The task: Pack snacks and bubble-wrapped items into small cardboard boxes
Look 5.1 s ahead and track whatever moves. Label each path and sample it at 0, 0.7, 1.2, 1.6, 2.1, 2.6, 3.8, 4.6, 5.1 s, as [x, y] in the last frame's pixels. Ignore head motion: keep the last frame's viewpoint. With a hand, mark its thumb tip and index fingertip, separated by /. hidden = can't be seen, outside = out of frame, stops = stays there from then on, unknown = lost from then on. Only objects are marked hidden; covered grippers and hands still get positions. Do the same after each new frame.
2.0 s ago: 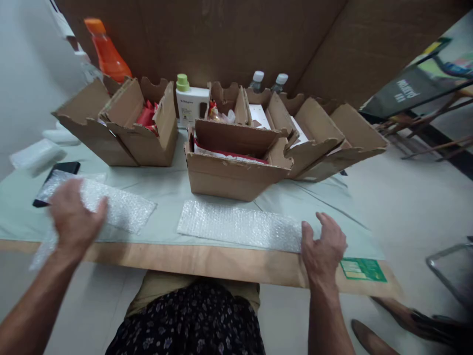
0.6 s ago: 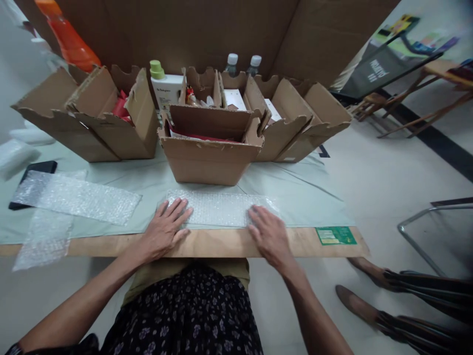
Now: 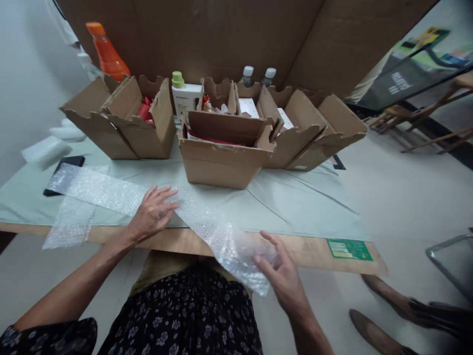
bubble wrap strip: [218, 237] [172, 208] [173, 206] [173, 206] [172, 207] [174, 214] [257, 156] [222, 146] [221, 149]
cardboard box with red-and-white snack bag: [224, 153] [224, 153] [224, 153] [224, 153] [224, 153] [224, 153] [224, 153] [232, 142] [232, 140]
left hand: [169, 209]/[178, 210] [148, 257]/[159, 227] [157, 224]/[153, 203] [161, 219]/[164, 210] [160, 218]/[163, 210] [161, 221]/[164, 209] [197, 177]/[199, 146] [211, 151]/[215, 146] [211, 151]/[213, 147]
right hand: [257, 253]/[259, 234] [193, 234]/[179, 235] [184, 236]/[174, 232] [183, 217]/[179, 209] [179, 216]/[175, 210] [181, 216]/[177, 210] [271, 159]/[273, 144] [236, 140]/[239, 142] [233, 143]/[236, 141]

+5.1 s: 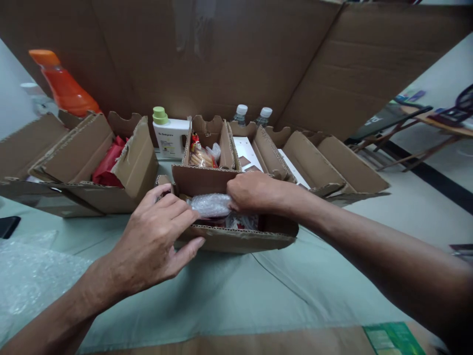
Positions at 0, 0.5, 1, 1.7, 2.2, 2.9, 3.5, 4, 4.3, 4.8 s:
bubble wrap strip: [212, 205] [148, 159] stops
cardboard box with red-and-white snack bag: [229, 217] [224, 221] [226, 235] [193, 290] [134, 244] [128, 239] [133, 234] [131, 237] [133, 234] [158, 179]
left hand: [199, 234]/[202, 224] [182, 236]/[176, 195] [192, 268]/[179, 225] [145, 340]/[129, 285] unknown
right hand: [227, 200]/[232, 199] [263, 191]/[259, 199] [273, 267]/[262, 244] [261, 313]/[257, 256] [179, 214]/[197, 183] [177, 216]/[175, 188] [197, 180]/[193, 163] [203, 176]/[195, 172] [203, 198]/[195, 187] [214, 224]/[206, 215]

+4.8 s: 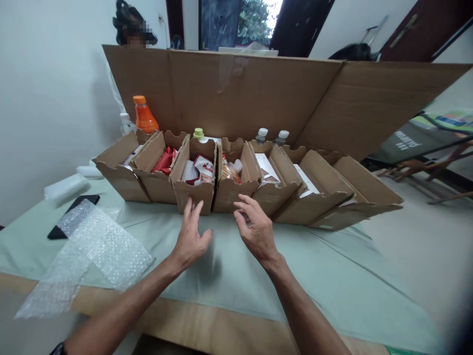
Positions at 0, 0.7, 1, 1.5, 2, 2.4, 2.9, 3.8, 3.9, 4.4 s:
bubble wrap strip: [106, 243] [106, 243] [106, 243] [106, 243] [106, 243] [106, 243] [106, 243] [101, 239] [99, 241] outside
cardboard box with red-and-white snack bag: [197, 177] [195, 167] stops
cardboard box with red snack packets: [161, 168] [157, 165] [145, 182] [149, 209] [157, 214] [227, 234] [239, 229] [239, 211] stops
left hand: [207, 228]/[202, 201] [178, 278]/[187, 258] [147, 255]/[142, 239] [152, 267]/[146, 248] [169, 284]/[168, 261] [188, 296]/[196, 284] [201, 247]/[199, 228] [120, 310]/[130, 302] [106, 311]/[115, 305] [130, 291]/[129, 276]
right hand: [238, 211]/[231, 205] [168, 187]/[166, 170] [165, 204]/[160, 203] [216, 250]/[209, 232] [193, 236]/[182, 229] [290, 239]/[292, 222] [289, 252]/[276, 232] [139, 266]/[129, 265] [136, 261]/[129, 265] outside

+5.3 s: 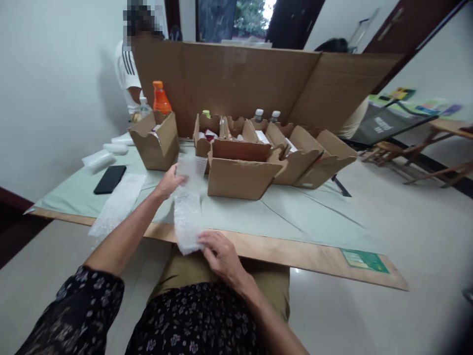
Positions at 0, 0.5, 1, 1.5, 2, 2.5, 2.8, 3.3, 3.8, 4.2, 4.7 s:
bubble wrap strip: [188, 202] [190, 199] [192, 196] [190, 198] [190, 199] [190, 204] [190, 201] [196, 218] [237, 224] [258, 132] [218, 136]
left hand: [187, 177]/[182, 164] [179, 227]/[179, 212] [179, 220]/[177, 204] [182, 217]/[187, 211] [181, 217]/[186, 211] [183, 218]/[186, 210] [181, 208]/[180, 201] [198, 216]/[198, 213] [228, 247]/[232, 234] [222, 216]/[224, 213] [222, 216]/[227, 215]
right hand: [204, 248]/[195, 247] [197, 224]/[193, 218] [195, 231]/[188, 225] [202, 218]/[197, 211] [199, 214]/[194, 208] [199, 217]/[194, 211] [198, 216]/[192, 209] [212, 214]/[211, 205] [245, 222]/[244, 220] [272, 157]/[276, 156] [251, 167]/[254, 169]

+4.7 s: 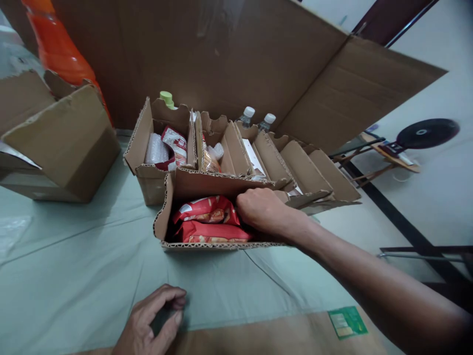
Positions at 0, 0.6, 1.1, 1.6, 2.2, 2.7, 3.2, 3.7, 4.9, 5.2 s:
bubble wrap strip: [190, 171] [101, 124] stops
cardboard box with red snack packets: [225, 212] [222, 220] [179, 274] [105, 302] [20, 272] [66, 225] [42, 226] [65, 196] [94, 152] [94, 152]
cardboard box with white-and-purple packs: [55, 143] [55, 143] [55, 143] [55, 143] [55, 143] [55, 143] [55, 143] [55, 143] [10, 137] outside
left hand: [178, 308]/[187, 301] [190, 250]/[171, 210] outside/[99, 294] outside/[40, 352] outside [87, 339]/[20, 327] [83, 331]/[35, 314] [104, 292]/[78, 261] outside outside
right hand: [230, 204]/[235, 208] [254, 243]/[250, 238] [232, 328]/[227, 289] [174, 298]/[176, 259] [111, 213]/[111, 180] [136, 225]/[134, 198] [125, 243]/[106, 212] [125, 239]/[114, 209] [179, 236]/[177, 228] [191, 268]/[186, 260]

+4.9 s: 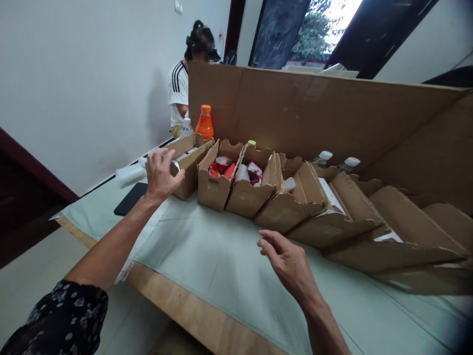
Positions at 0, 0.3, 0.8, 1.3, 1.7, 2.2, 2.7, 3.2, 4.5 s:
bubble wrap strip: [144, 237] [144, 237] [144, 237] [100, 271] [118, 272] [197, 320] [205, 307] [228, 294] [242, 301]
cardboard box with white-and-purple packs: [185, 165] [183, 171] [178, 250] [175, 235] [182, 231] [295, 251] [290, 240] stops
left hand: [182, 171]/[176, 155] [184, 179]/[184, 181] [141, 272]/[114, 248] [136, 251]/[141, 248] [154, 216]/[154, 210] [241, 257]/[243, 238] [230, 256]/[226, 235] [226, 250]/[220, 235] [223, 299]/[229, 300]
right hand: [261, 239]/[256, 235] [266, 269]/[259, 264] [233, 286]/[233, 261] [203, 256]/[204, 234] [207, 279]/[225, 239] [357, 265]/[329, 241] [339, 314]/[329, 297] [239, 339]/[240, 307] [247, 336]/[234, 315]

